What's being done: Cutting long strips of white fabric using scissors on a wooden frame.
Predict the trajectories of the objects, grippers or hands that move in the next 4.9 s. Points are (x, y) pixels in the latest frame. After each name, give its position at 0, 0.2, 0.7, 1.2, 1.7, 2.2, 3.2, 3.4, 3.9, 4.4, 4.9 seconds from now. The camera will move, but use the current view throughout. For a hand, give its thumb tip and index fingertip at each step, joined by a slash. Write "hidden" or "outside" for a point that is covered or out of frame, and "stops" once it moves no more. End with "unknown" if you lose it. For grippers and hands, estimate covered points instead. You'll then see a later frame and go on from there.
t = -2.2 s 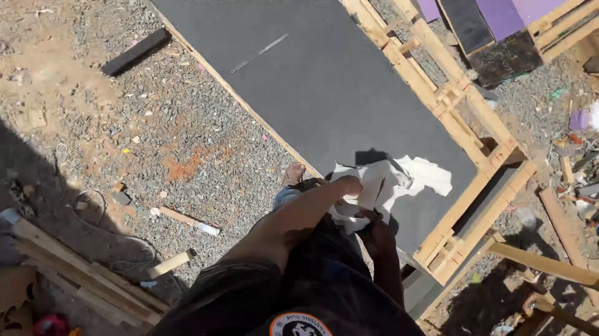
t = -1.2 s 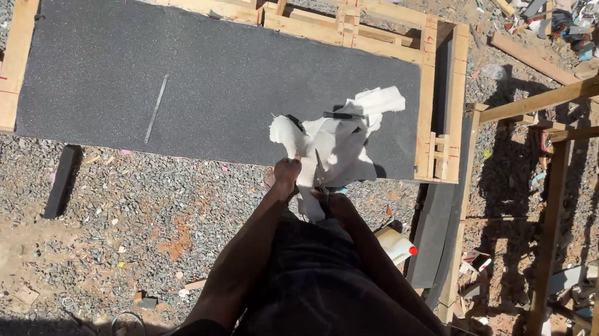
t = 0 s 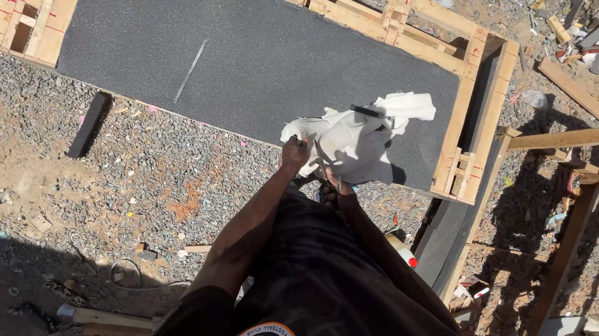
large metal scissors: (324, 173) (324, 166) (320, 163) (320, 158) (322, 151) (318, 149) (336, 155) (341, 160) (326, 166) (313, 157) (312, 149)
left hand: (310, 141)/(301, 143) (310, 140)/(302, 141) (309, 139)/(300, 139) (310, 137)/(302, 139) (310, 130)/(302, 127) (300, 138)/(293, 136) (298, 158)/(297, 152) (307, 131)/(312, 143) (304, 121)/(302, 132) (283, 122)/(283, 131) (289, 115)/(286, 124)
right hand: (328, 173)/(324, 189) (328, 165)/(320, 191) (325, 161)/(320, 183) (328, 151)/(322, 175) (327, 142)/(319, 171) (326, 145)/(317, 174) (343, 153)/(344, 175) (349, 161)/(349, 185) (328, 187)/(324, 184) (325, 161)/(320, 177) (324, 149)/(320, 172)

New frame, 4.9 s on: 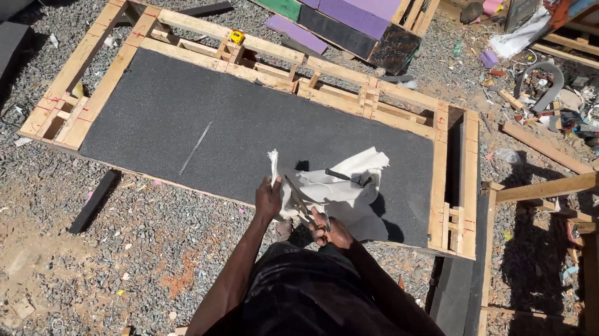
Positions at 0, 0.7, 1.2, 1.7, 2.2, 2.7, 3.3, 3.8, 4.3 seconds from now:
large metal scissors: (302, 205) (305, 185) (300, 175) (301, 176) (298, 172) (346, 143) (375, 287) outside (375, 321)
white fabric sheet: (341, 191) (337, 191) (332, 186) (335, 185) (341, 186) (323, 176) (321, 180) (324, 187) (323, 170)
long white fabric strip: hidden hidden hidden hidden (254, 183) (209, 122) (222, 136) stops
left hand: (280, 177)/(278, 185) (275, 168)/(279, 173) (260, 166)/(262, 174) (257, 166)/(256, 176) (264, 170)/(259, 180) (197, 69)/(193, 74) (299, 238)/(299, 234) (316, 244)/(315, 244) (327, 212)/(321, 220)
right hand: (313, 205)/(312, 227) (315, 191)/(306, 210) (313, 184)/(305, 201) (310, 187)/(300, 205) (317, 174)/(290, 198) (360, 159)/(355, 146) (383, 298)/(371, 304) outside outside

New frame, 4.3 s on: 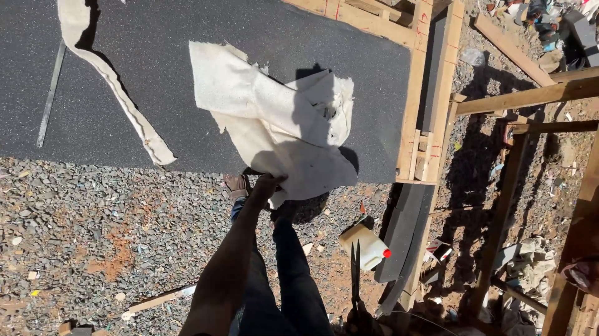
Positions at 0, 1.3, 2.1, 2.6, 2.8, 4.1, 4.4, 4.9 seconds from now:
large metal scissors: (356, 285) (427, 121) (322, 209) (339, 247) (328, 254) (341, 214) (413, 148) (412, 193)
white fabric sheet: (281, 121) (338, 158) (275, 154) (268, 187) (275, 225) (268, 188) (303, 184) (304, 221)
left hand: (293, 177)/(285, 185) (315, 92)/(275, 85) (240, 204)/(237, 200) (253, 207)/(237, 200) (262, 216)/(253, 203) (261, 227)/(241, 227) (288, 134)/(267, 93) (248, 202)/(224, 184)
right hand: (359, 302)/(351, 313) (393, 134)/(395, 131) (312, 231)/(309, 233) (325, 271)/(324, 273) (321, 266)/(316, 243) (330, 196)/(317, 205) (395, 153)/(391, 136) (367, 197)/(376, 196)

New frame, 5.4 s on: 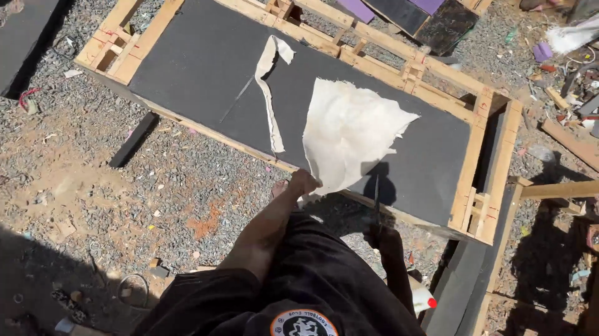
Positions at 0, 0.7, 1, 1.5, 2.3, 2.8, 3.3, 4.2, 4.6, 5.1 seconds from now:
large metal scissors: (377, 207) (376, 219) (367, 219) (382, 222) (312, 237) (311, 218) (307, 219) (312, 213) (318, 207) (323, 197)
white fabric sheet: (350, 129) (351, 140) (353, 141) (353, 137) (345, 134) stops
left hand: (323, 182)/(310, 181) (313, 206)/(316, 200) (317, 198)/(307, 194) (305, 202)/(298, 199) (313, 206)/(307, 203) (310, 199)/(309, 210) (305, 193)/(308, 209) (307, 196)/(308, 212) (308, 198)/(309, 209) (305, 201)/(303, 208)
right hand: (369, 222)/(367, 230) (364, 227)/(367, 240) (356, 231)/(367, 251) (370, 234)/(359, 249) (327, 242)/(297, 258) (324, 225)/(301, 243) (314, 222)/(293, 242) (315, 215)/(304, 227) (327, 199)/(314, 221) (326, 194)/(316, 214)

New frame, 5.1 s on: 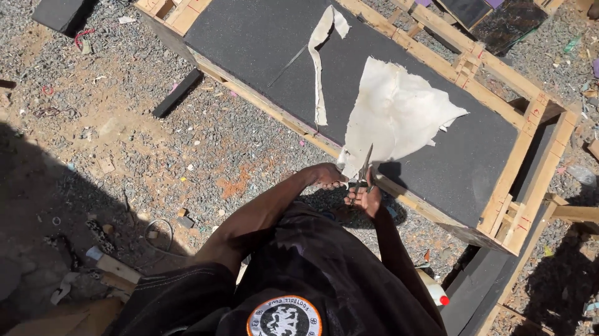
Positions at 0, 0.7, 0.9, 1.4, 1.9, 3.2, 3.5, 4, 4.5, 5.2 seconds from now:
large metal scissors: (362, 174) (362, 166) (357, 161) (358, 160) (361, 147) (357, 127) (350, 128) (361, 97) (362, 103) (357, 105)
white fabric sheet: (395, 112) (385, 110) (386, 106) (387, 103) (401, 99) (394, 93) (391, 92) (395, 89) (399, 87) (402, 81)
left hand: (344, 175)/(341, 182) (342, 169)/(340, 168) (338, 166)/(337, 168) (325, 161)/(326, 177) (321, 165)/(316, 160) (350, 138)/(342, 132) (338, 137)/(334, 138) (345, 121)/(337, 119) (338, 123)/(332, 117) (333, 116)/(326, 113)
right hand: (367, 171)/(352, 190) (366, 154)/(357, 169) (364, 151)/(347, 173) (359, 155)/(345, 173) (365, 139)/(347, 165) (363, 128)/(346, 147) (353, 130)/(346, 142) (365, 96)/(349, 118) (359, 103)/(342, 124) (355, 96)/(347, 117)

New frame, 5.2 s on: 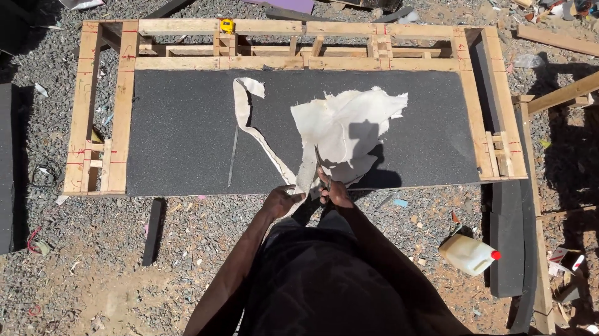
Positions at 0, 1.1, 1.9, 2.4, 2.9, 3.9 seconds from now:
large metal scissors: (321, 172) (340, 160) (341, 151) (332, 152) (330, 170) (305, 178)
white fabric sheet: (344, 129) (335, 136) (328, 140) (328, 131) (332, 137) (328, 147)
left hand: (307, 198)/(299, 194) (320, 200)/(313, 184) (310, 202)/(306, 185) (287, 186)/(285, 177) (303, 162)/(300, 174) (288, 159)/(287, 159)
right hand: (315, 171)/(319, 183) (341, 146)/(335, 161) (339, 140)/(341, 161) (334, 147)/(335, 167) (333, 176)/(339, 192) (304, 179)/(310, 202)

